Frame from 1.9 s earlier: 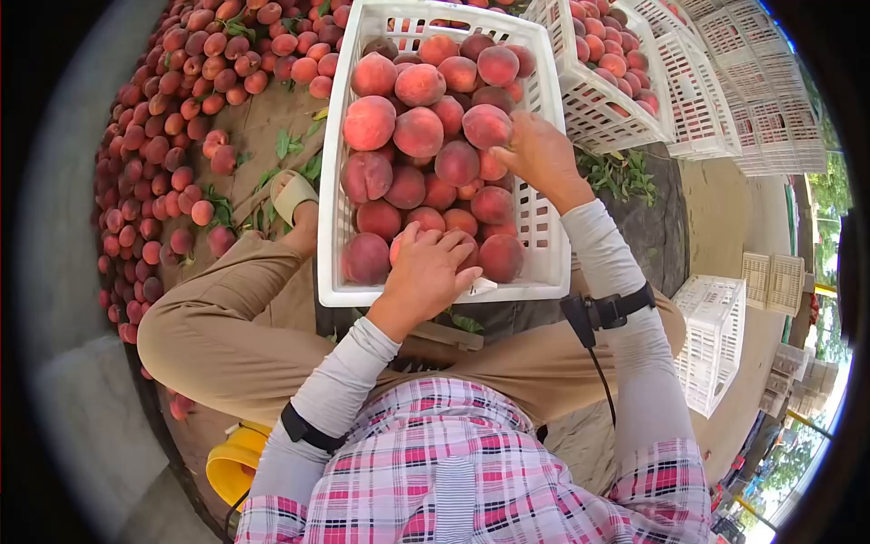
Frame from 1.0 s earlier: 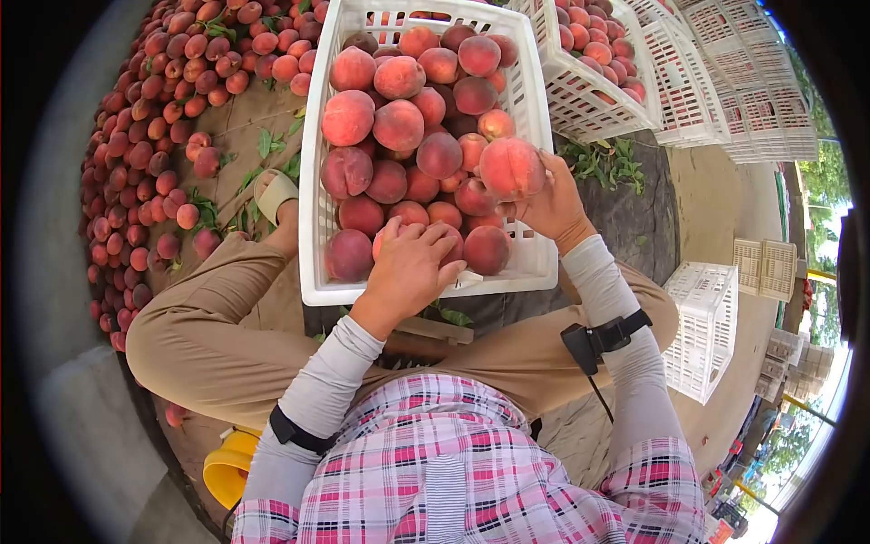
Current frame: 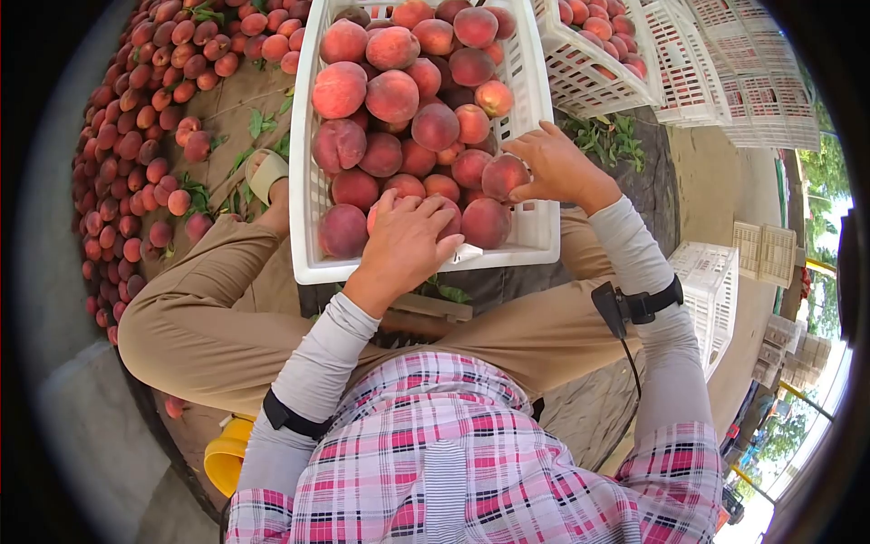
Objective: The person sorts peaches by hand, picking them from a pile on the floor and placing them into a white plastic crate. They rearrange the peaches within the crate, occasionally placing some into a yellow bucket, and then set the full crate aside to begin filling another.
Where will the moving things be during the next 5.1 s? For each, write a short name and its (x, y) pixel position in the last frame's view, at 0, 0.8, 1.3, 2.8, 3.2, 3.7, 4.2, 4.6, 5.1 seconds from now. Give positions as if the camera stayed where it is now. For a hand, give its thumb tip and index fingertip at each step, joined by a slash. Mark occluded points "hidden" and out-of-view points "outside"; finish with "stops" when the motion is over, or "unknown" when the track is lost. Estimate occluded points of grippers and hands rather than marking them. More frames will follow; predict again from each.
dark red peach: (435, 126) (434, 126) (457, 172) stops
red-orange peach: (391, 97) (391, 97) (391, 97) (391, 97) (391, 97) (391, 97) (394, 91) (418, 80) (418, 80)
pale red peach: (391, 48) (391, 48) (391, 48) (391, 48) (391, 48) (391, 48) (391, 48) (370, 12) (350, 8)
left hand: (457, 242)/(451, 209) (456, 239)/(447, 210) (457, 240)/(447, 212) (456, 234)/(448, 203) (471, 245)/(450, 187) stops
right hand: (518, 192)/(506, 152) (442, 149)/(454, 108) (466, 195)/(460, 151) (464, 182)/(457, 151) (470, 177)/(464, 139) (463, 157)/(459, 140) (376, 112)/(420, 71) (377, 22)/(418, 4) (383, 175)/(384, 134)

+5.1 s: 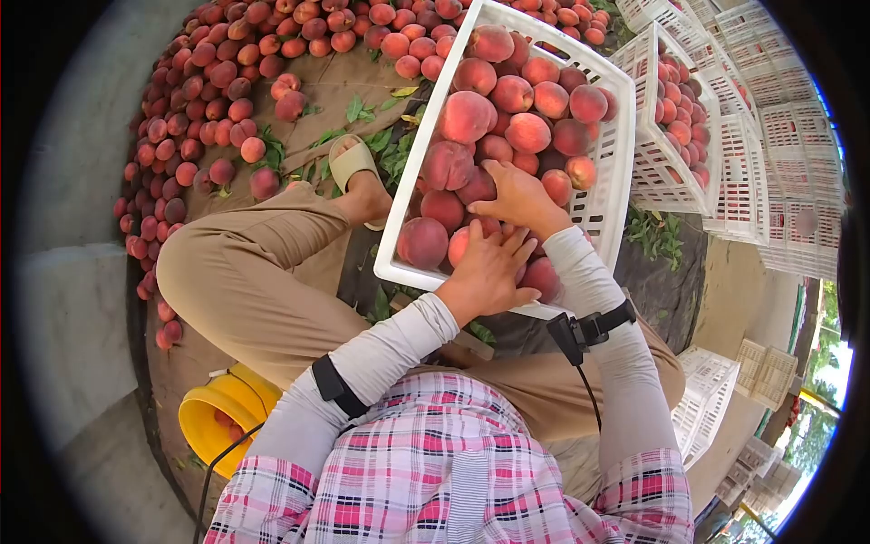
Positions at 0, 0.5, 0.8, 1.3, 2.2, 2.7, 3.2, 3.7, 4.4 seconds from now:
large pink-red peach: (466, 117) (466, 117) (466, 117) (466, 117) (466, 117) (466, 117) (466, 117) (489, 180) (491, 180)
dark red peach: (476, 186) (492, 197) (501, 205) (503, 220) (507, 222) (504, 222) (502, 222) (502, 222) hidden
left hand: (533, 294)/(530, 236) (534, 293)/(528, 238) (534, 294)/(529, 239) (482, 225)/(492, 213) (510, 244)/(515, 209) (532, 268)/(524, 212) (532, 279)/(526, 233) stops
right hand: (474, 207)/(485, 171) (489, 200)/(508, 178) (502, 202)/(509, 183) (506, 212)/(497, 199) (531, 197)/(518, 187) (545, 188)/(527, 191) (539, 177)/(530, 179) (492, 163)/(515, 159) (480, 187)/(496, 154)

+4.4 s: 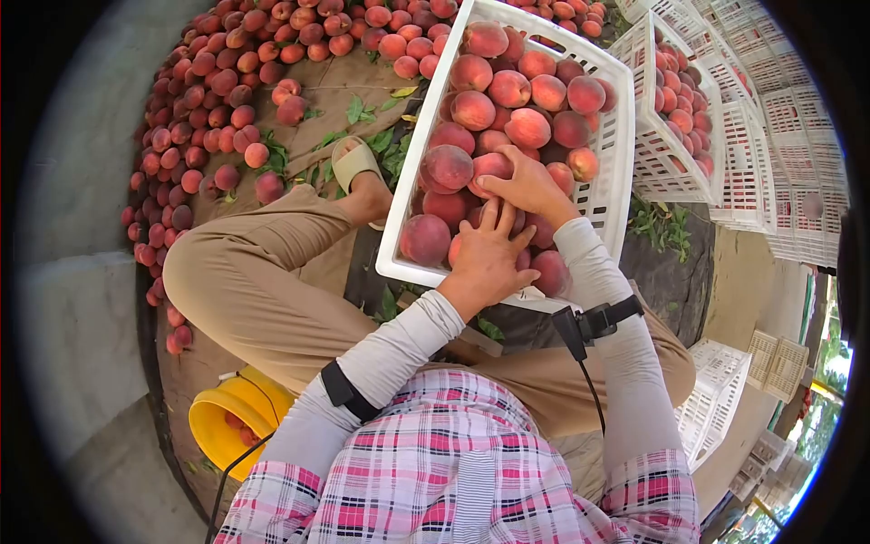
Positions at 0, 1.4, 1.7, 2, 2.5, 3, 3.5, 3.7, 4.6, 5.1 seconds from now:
right hand: (479, 182)/(495, 148) (439, 189)/(453, 148) (443, 198)/(440, 147) (440, 193)/(449, 143) (435, 175)/(464, 135) (445, 191)/(446, 138) (442, 179)/(452, 139) (497, 142)/(500, 127) (480, 183)/(493, 150) (481, 188)/(496, 147)

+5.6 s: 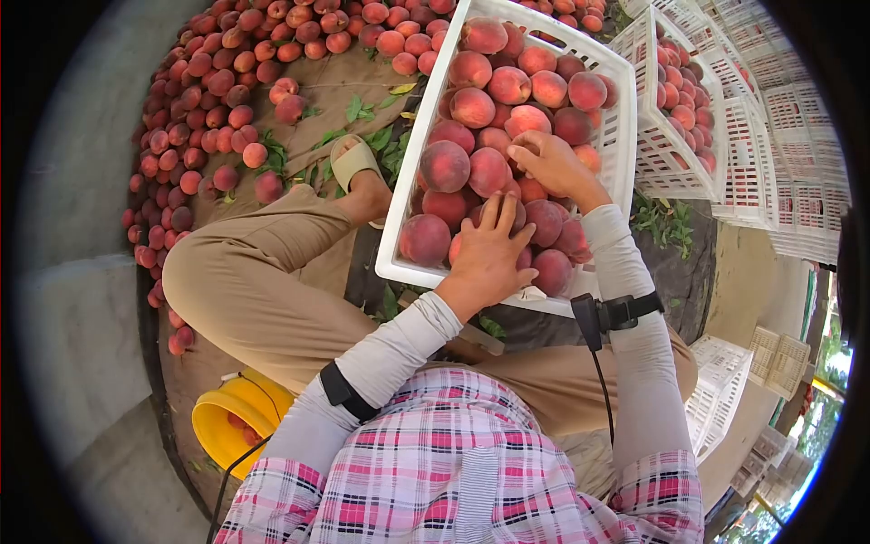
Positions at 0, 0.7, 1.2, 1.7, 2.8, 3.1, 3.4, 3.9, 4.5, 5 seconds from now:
red-orange peach: (527, 124) (527, 124) (527, 124) (527, 124) (529, 172) (531, 173) (527, 171) (531, 172) stops
left hand: (532, 275)/(530, 228) (528, 264)/(529, 218) (512, 212)/(522, 194) (542, 272)/(552, 218) (541, 276)/(549, 217) (541, 275)/(550, 218) (540, 275)/(549, 217) (538, 274)/(548, 218) (539, 271)/(550, 218) (538, 238)/(553, 207)
right hand: (512, 149)/(515, 147) (531, 218)/(526, 210) (554, 198)/(540, 186) (573, 184)/(549, 180) (525, 191)/(538, 157) (539, 191)/(535, 149) (519, 192)/(531, 150) (547, 147)/(547, 113) (525, 191)/(527, 152) (548, 199)/(546, 193)

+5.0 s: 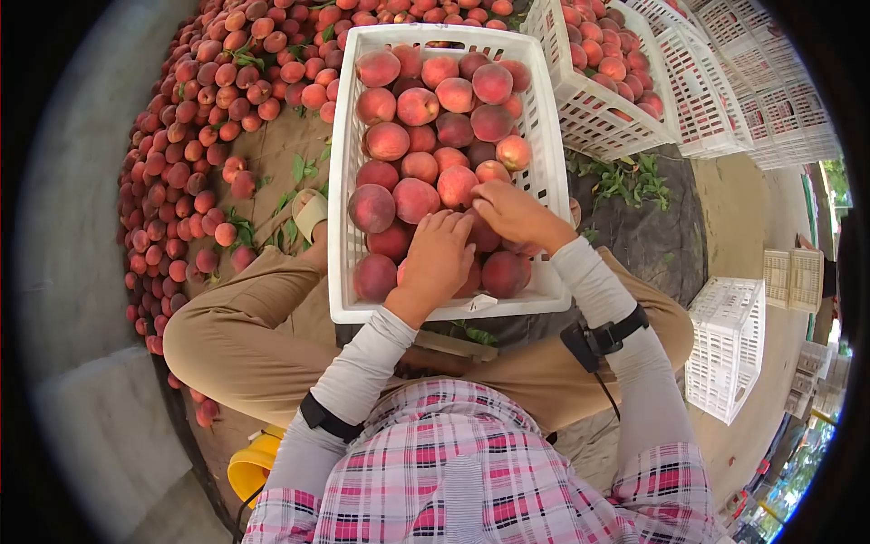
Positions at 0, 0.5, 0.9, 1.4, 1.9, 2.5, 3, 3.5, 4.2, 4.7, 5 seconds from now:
crimson peach: (492, 83) (492, 83) (492, 83) (492, 83) (514, 104) (517, 188) stops
left hand: (473, 247)/(479, 214) (480, 210)/(487, 185) (490, 225)/(480, 201) unknown
right hand: (475, 206)/(476, 199) (488, 223)/(484, 199) (506, 176)/(510, 167) (492, 139)/(508, 121) (503, 94)/(523, 82) (528, 184)/(523, 157) (520, 191)/(512, 167) (518, 203)/(517, 165) (528, 183)/(526, 159) (493, 158)/(505, 139) (457, 107)/(466, 76)

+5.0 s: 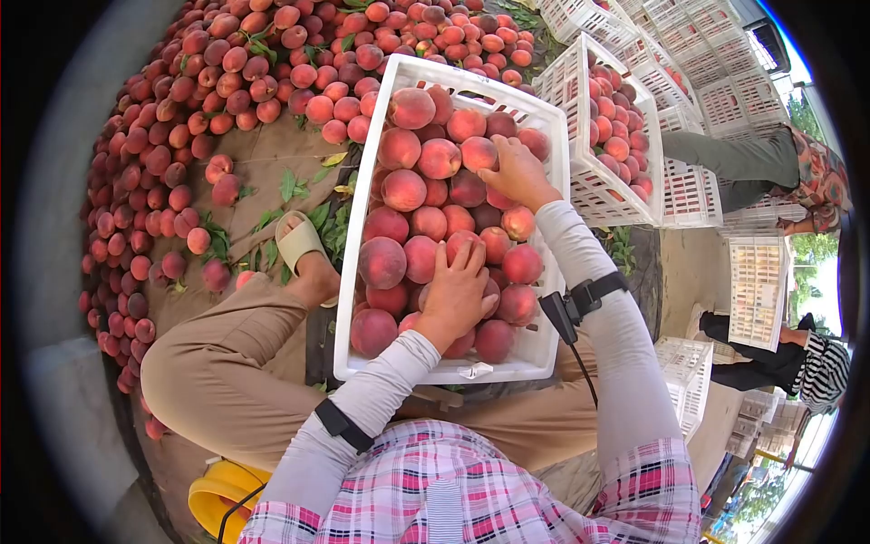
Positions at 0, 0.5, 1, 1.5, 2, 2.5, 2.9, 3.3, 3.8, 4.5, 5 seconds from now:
pink-orange peach: (478, 154) (503, 177) (481, 210) (484, 214) (481, 211) (483, 214) (483, 215) (483, 215) (483, 215) (483, 215) hidden
red blushed peach: (439, 158) (439, 158) (439, 158) (439, 158) (439, 158) (439, 158) (439, 158) (439, 158) (439, 158) (439, 158) (449, 188)
left hand: (491, 299)/(481, 270) (492, 298)/(482, 269) (492, 299)/(483, 270) (492, 298)/(482, 270) (494, 297)/(487, 267) (490, 299)/(484, 269) (492, 292)/(481, 265) (433, 383)/(427, 329) (432, 385)/(427, 345) (382, 188)/(387, 160) (303, 175)/(305, 142)
right hand: (481, 171)/(496, 139) (493, 183)/(516, 163) (473, 225)/(493, 196) (493, 217)/(515, 200) (475, 225)/(496, 208) (497, 211)/(509, 197) (562, 230)/(567, 215) (582, 279)/(582, 260) (517, 255)/(517, 236) (439, 178)/(439, 140) (438, 207)/(454, 166)

